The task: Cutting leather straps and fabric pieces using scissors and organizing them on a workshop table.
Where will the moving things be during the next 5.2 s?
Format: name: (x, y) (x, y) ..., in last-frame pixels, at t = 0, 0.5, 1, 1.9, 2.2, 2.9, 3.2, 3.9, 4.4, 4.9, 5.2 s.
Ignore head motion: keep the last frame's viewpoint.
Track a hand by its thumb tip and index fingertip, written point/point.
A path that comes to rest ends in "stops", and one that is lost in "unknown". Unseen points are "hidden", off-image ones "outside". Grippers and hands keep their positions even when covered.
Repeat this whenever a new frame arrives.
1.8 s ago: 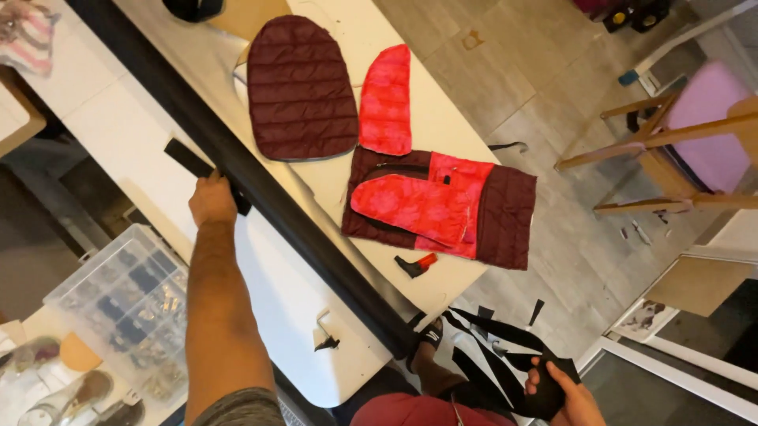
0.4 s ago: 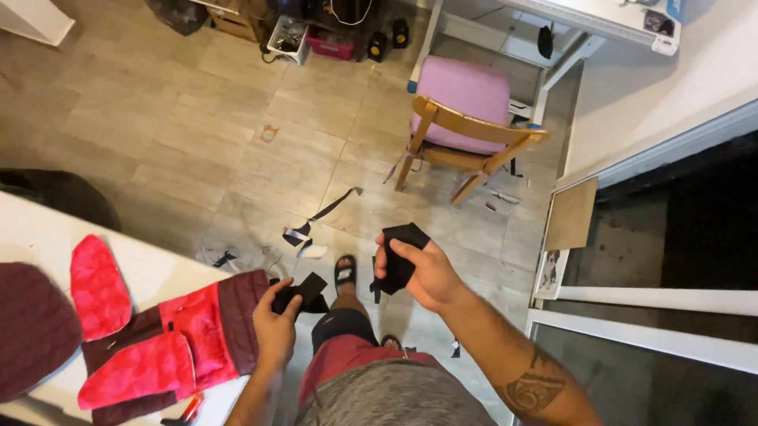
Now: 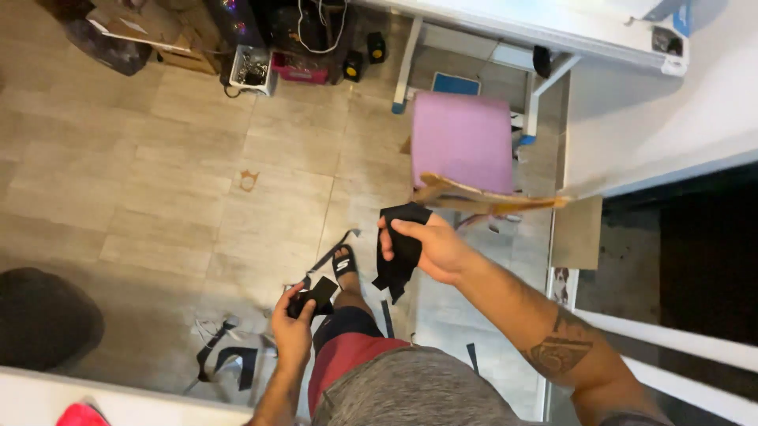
black fabric strap: (315, 298) (301, 68) outside outside outside hidden hidden hidden hidden hidden hidden
bunch of black fabric strips: (402, 245) outside outside outside outside hidden hidden hidden hidden hidden hidden
left hand: (312, 302)/(302, 285) (301, 80)/(295, 59) outside outside outside (244, 197)/(234, 205) (186, 230)/(183, 241) outside outside outside outside
right hand: (393, 225)/(381, 227) outside outside (418, 33)/(420, 40) outside (218, 86)/(215, 92) (161, 105)/(160, 108) outside outside outside outside

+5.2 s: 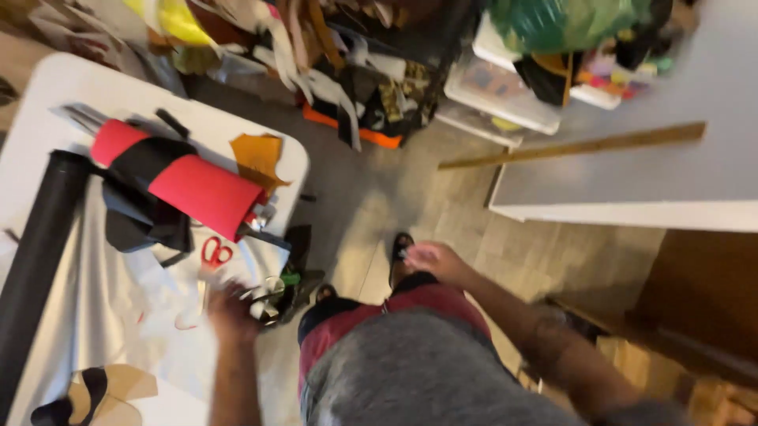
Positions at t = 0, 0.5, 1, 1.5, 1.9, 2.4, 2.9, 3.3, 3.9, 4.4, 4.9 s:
large metal scissors: (251, 298) (373, 232) (326, 266) (256, 320) (223, 335) (234, 321) (323, 203) (367, 100) outside outside outside
left hand: (239, 291)/(229, 288) (355, 204)/(366, 191) (301, 236)/(326, 232) (231, 282)/(221, 269) (196, 302)/(202, 293) (219, 299)/(228, 284) (254, 200)/(261, 190) (276, 136)/(276, 130) outside outside outside
right hand: (409, 261)/(404, 254) (408, 232)/(399, 220) (361, 283)/(347, 272) (276, 332)/(267, 319) (258, 330)/(257, 328) (260, 368)/(252, 339) (342, 246)/(337, 224) (387, 134)/(377, 117) (245, 2)/outside outside outside

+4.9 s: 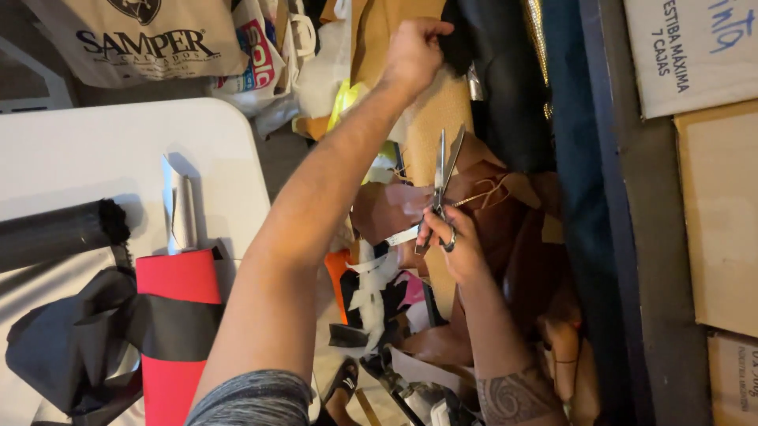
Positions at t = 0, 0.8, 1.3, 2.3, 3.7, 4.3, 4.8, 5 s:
large metal scissors: (441, 192) (441, 199) (447, 164) (434, 119) (422, 82) (379, 187) (237, 365) outside
black leather sheet: (464, 41) (453, 39) (449, 49) (444, 48) (439, 44) (439, 45) (439, 45) hidden
small black leather piece: hidden hidden hidden hidden hidden (325, 188) outside outside
left hand: (442, 57)/(452, 32) (431, 33)/(414, 48) (427, 86)/(409, 74) (409, 91)/(392, 82) (405, 88)/(390, 75) (334, 194)/(320, 191) outside outside
right hand: (426, 212)/(423, 217) (428, 224)/(424, 223) (439, 186)/(430, 188) (425, 141)/(433, 152) (416, 110)/(423, 113) (356, 211)/(354, 216) (227, 411)/(224, 397) outside

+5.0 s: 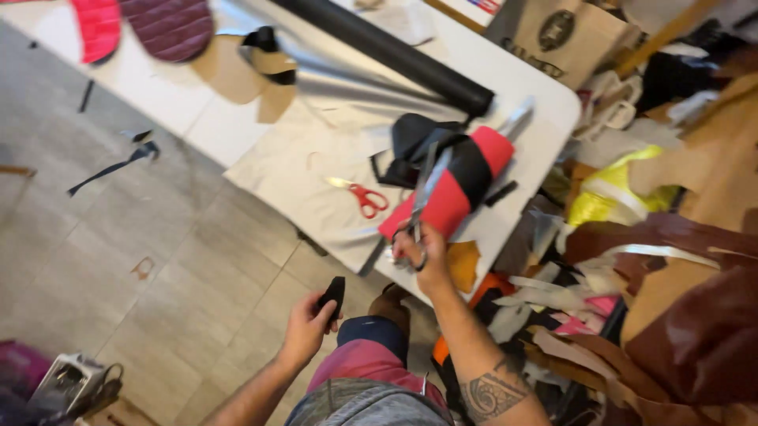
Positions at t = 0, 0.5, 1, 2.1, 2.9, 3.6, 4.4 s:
large metal scissors: (419, 207) (363, 296) (49, 113) outside outside outside outside
small black leather piece: (333, 297) (230, 262) (16, 122) outside outside outside outside
left hand: (337, 300)/(338, 304) (226, 265)/(234, 265) (8, 130)/(18, 130) outside outside outside outside
right hand: (401, 236)/(400, 232) (346, 320)/(352, 313) (25, 163)/(49, 139) outside outside outside outside

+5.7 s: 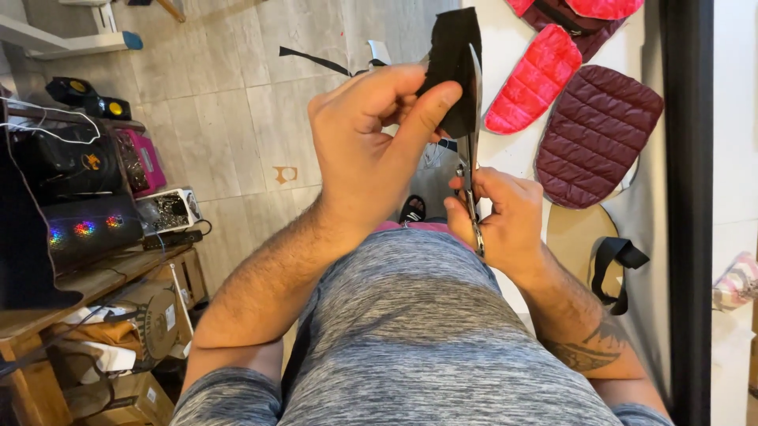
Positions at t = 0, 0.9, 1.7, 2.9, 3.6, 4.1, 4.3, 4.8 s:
large metal scissors: (469, 160) (471, 154) (516, 149) (660, 229) (634, 226) (690, 233) (677, 198) (457, 61)
small black leather piece: (454, 69) (469, 88) (542, 117) (659, 198) (626, 210) (613, 215) hidden hidden
thin black leather strip: hidden hidden hidden hidden (618, 212) (637, 208) (610, 182) (410, 100)
left hand: (449, 84)/(440, 95) (455, 89)/(452, 106) (542, 92)/(532, 105) (666, 179)/(661, 182) (639, 192)/(639, 196) (603, 192)/(610, 171) outside (386, 198)/(412, 155)
right hand: (451, 202)/(461, 193) (454, 193)/(458, 178) (488, 189)/(493, 184) (629, 252)/(628, 243) (592, 230)/(602, 225) (622, 224)/(644, 224) (599, 208)/(617, 205) (421, 123)/(434, 98)

